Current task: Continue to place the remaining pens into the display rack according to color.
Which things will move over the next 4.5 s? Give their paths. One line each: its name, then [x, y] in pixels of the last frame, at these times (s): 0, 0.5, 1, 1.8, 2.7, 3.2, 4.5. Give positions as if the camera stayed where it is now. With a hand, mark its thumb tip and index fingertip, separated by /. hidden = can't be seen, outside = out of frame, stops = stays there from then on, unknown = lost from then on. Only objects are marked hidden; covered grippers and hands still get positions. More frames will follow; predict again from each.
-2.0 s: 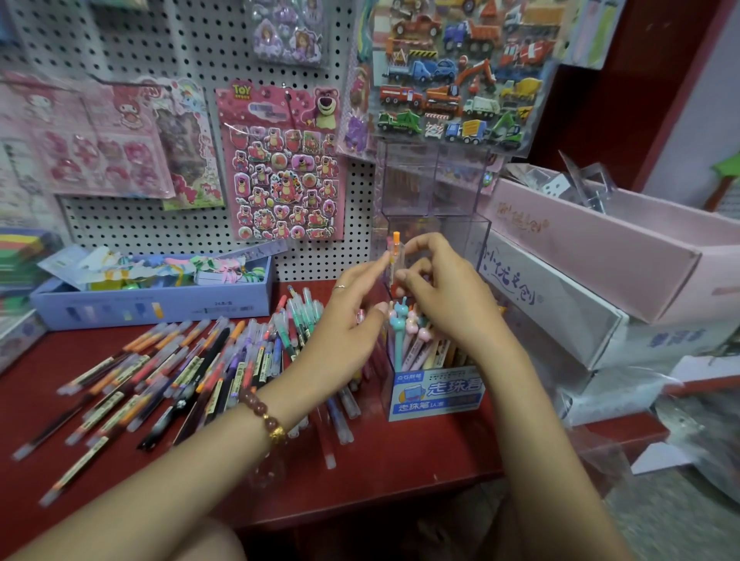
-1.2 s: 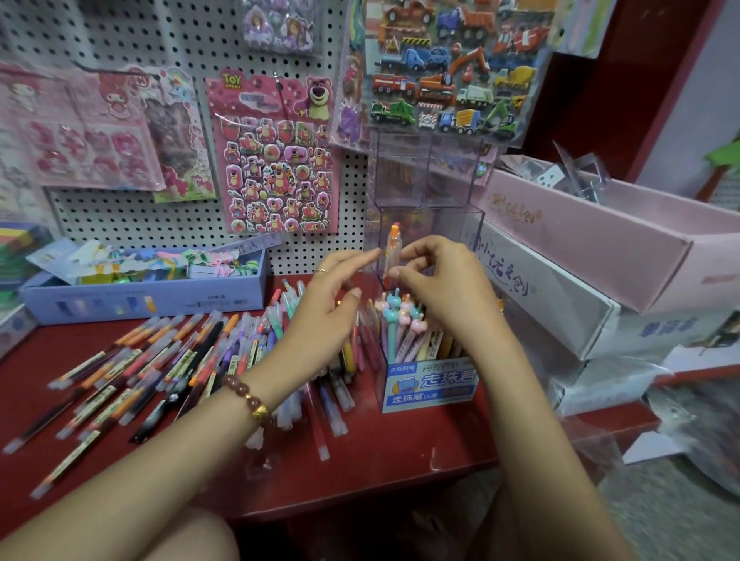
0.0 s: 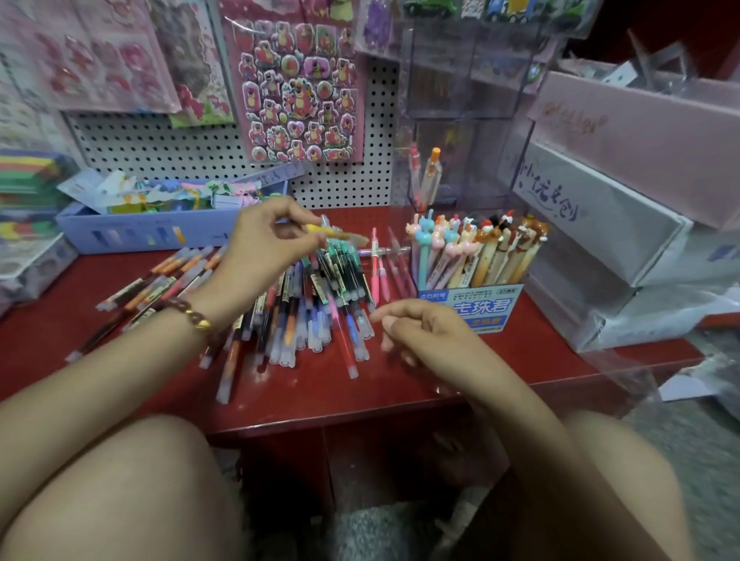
yellow click pen: [333, 232] [342, 276] [443, 285] [425, 287] [428, 213] [592, 176] [434, 178]
pink click pen: [375, 268] [375, 268] [375, 268] [345, 224] [421, 198] [598, 159] [430, 193]
left hand: [324, 232]/[318, 226] [293, 324]/[287, 299] [363, 274]/[378, 252] [343, 233]/[342, 235] [378, 228]/[398, 232] [393, 215]/[433, 209] [420, 202]/[422, 150]
right hand: [382, 317]/[368, 318] [350, 263]/[330, 266] [457, 252]/[431, 278] [424, 260]/[427, 293] [406, 215]/[399, 199] [617, 157]/[605, 152] [436, 186]/[430, 168]

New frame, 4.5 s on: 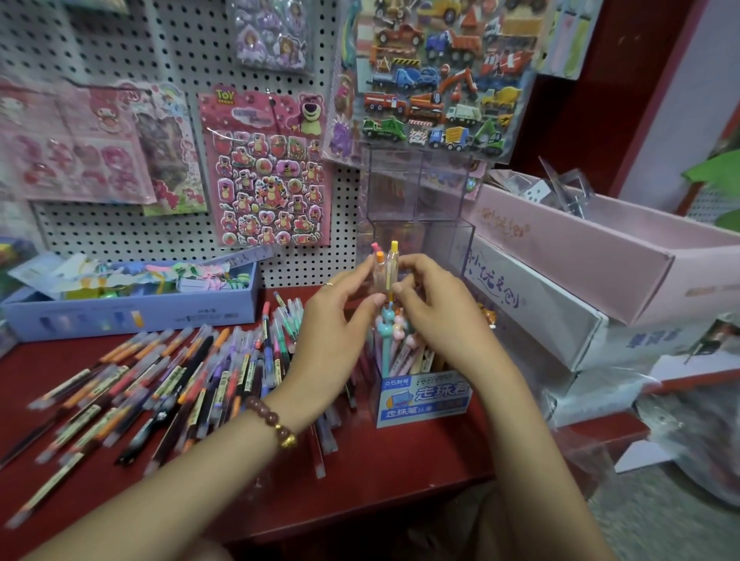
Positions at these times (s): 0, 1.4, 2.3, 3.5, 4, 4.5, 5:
orange click pen: [379, 278] [379, 266] [370, 266] [368, 271] stops
pink click pen: [388, 287] [398, 266] [386, 273] [377, 277] stops
pink click pen: hidden hidden hidden hidden [331, 367] [308, 357] [294, 325]
pile of capped gel pens: [202, 379] [202, 379] [202, 379] [204, 392] [204, 391] [180, 395] [180, 395]
left hand: [380, 296]/[381, 251] [383, 270]/[373, 231] [375, 283]/[369, 258] [348, 376]/[332, 373] [322, 402]/[326, 386] [295, 346]/[288, 346] [233, 332]/[208, 337]
right hand: [394, 281]/[388, 264] [392, 281]/[390, 266] [401, 280]/[385, 252] [381, 403]/[360, 417] [381, 406]/[363, 418] [353, 402]/[336, 414] [307, 336]/[299, 303]

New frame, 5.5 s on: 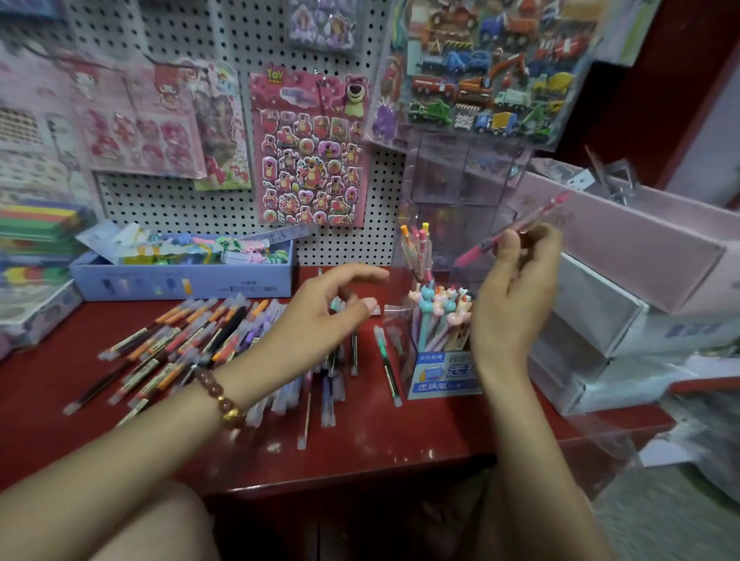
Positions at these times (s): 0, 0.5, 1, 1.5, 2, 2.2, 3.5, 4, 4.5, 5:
orange click pen: [410, 252] [410, 252] [424, 241] stops
pink click pen: [512, 229] [441, 247] [447, 246] [448, 240] [450, 249] stops
coral red click pen: hidden hidden hidden hidden hidden [301, 295] [290, 315] [294, 259] [499, 251] [469, 234]
left hand: [374, 297]/[392, 273] [420, 292]/[413, 233] [434, 271]/[429, 228] [424, 260]/[427, 235] [342, 258]/[358, 256] [280, 303]/[292, 293] [291, 320]/[275, 328] [256, 247]/[249, 264] [407, 254]/[416, 236] [422, 279]/[410, 222]
right hand: [518, 230]/[514, 235] [436, 264]/[438, 268] [440, 256]/[435, 249] [437, 259]/[438, 242] [404, 280]/[389, 285] [360, 321]/[348, 330] [344, 354]/[327, 362] [340, 329]/[338, 281] [474, 266]/[465, 266] [457, 238]/[466, 251]

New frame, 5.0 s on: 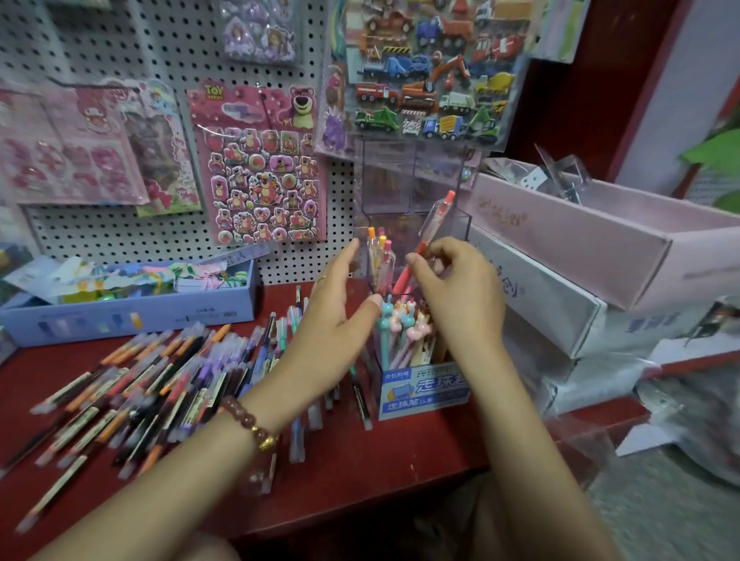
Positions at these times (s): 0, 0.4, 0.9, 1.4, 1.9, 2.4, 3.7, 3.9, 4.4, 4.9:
pink click pen: [393, 263] [401, 260] [408, 256] [394, 266] [394, 267] [394, 267] hidden hidden hidden hidden
coral red click pen: [423, 243] [401, 249] [392, 258] [389, 258] [387, 262] [387, 262] hidden hidden hidden hidden
orange click pen: hidden hidden hidden hidden hidden hidden [175, 347] [173, 356] [213, 370] [232, 403]
left hand: [377, 295]/[360, 236] [380, 304]/[366, 241] [378, 303]/[370, 235] [384, 291]/[372, 234] [379, 288]/[364, 233] [221, 318]/[238, 319] [162, 361]/[160, 362] [158, 373]/[154, 367] [150, 403]/[164, 367] [223, 428]/[235, 378]
right hand: [411, 248]/[422, 261] [393, 269]/[404, 259] [401, 256]/[411, 250] [395, 267]/[396, 251] [403, 267]/[403, 252] [283, 334]/[266, 341] [242, 362]/[223, 366] [206, 371]/[187, 327] [218, 371]/[217, 377] [218, 410]/[199, 396]

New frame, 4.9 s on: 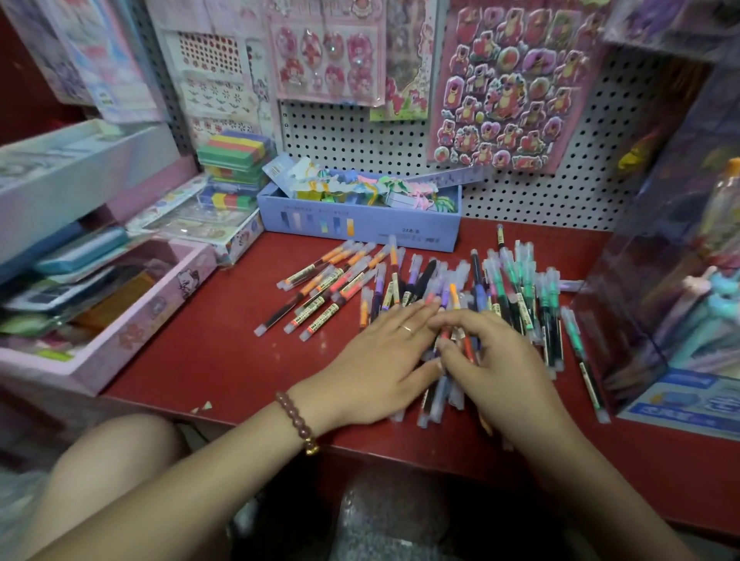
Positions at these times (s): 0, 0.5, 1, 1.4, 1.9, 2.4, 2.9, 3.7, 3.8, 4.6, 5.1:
orange click pen: [466, 341] [477, 334] [474, 329] [558, 258] outside outside stops
black pen: [421, 286] [421, 286] [374, 268] [388, 244] outside outside outside outside outside outside outside
left hand: [445, 360]/[447, 310] [381, 336]/[424, 305] [355, 265]/[363, 257] [375, 202]/[409, 201] outside outside outside outside outside outside outside
right hand: [440, 340]/[424, 320] [445, 341]/[440, 314] [447, 342]/[439, 314] [531, 276]/[538, 244] outside outside outside outside outside outside outside

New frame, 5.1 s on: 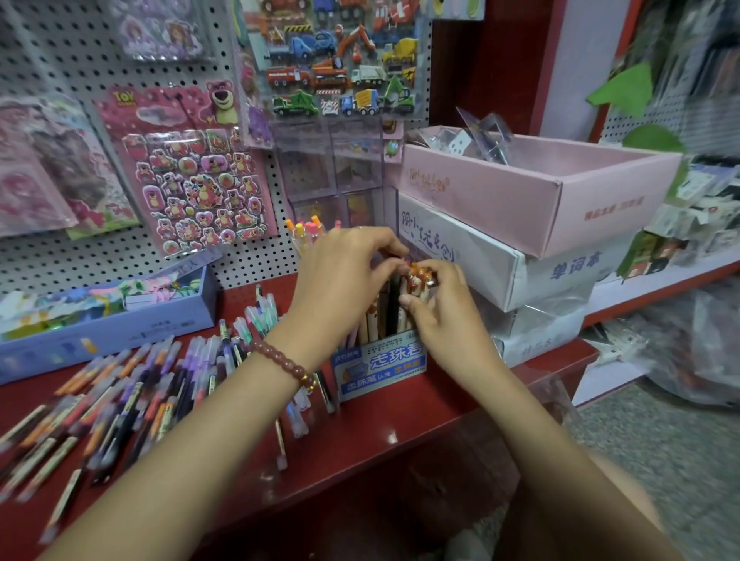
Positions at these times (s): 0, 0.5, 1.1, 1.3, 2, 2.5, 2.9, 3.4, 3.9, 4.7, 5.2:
left hand: [407, 260]/[404, 253] [397, 290]/[396, 274] [390, 293]/[366, 285] [379, 299]/[367, 291] [140, 389]/[156, 398] [85, 479]/[98, 441] [69, 485]/[81, 445] [69, 494]/[70, 451] [50, 473]/[74, 428] [62, 469]/[68, 431] [67, 485]/[99, 413]
right hand: [404, 291]/[415, 265] [407, 291]/[412, 272] [408, 290]/[416, 265] [406, 290]/[417, 264] [199, 416]/[182, 417] [136, 422]/[119, 437] [157, 424]/[143, 412] [152, 441]/[168, 374] [156, 440]/[162, 388] [177, 391]/[168, 381] [144, 447]/[146, 428]

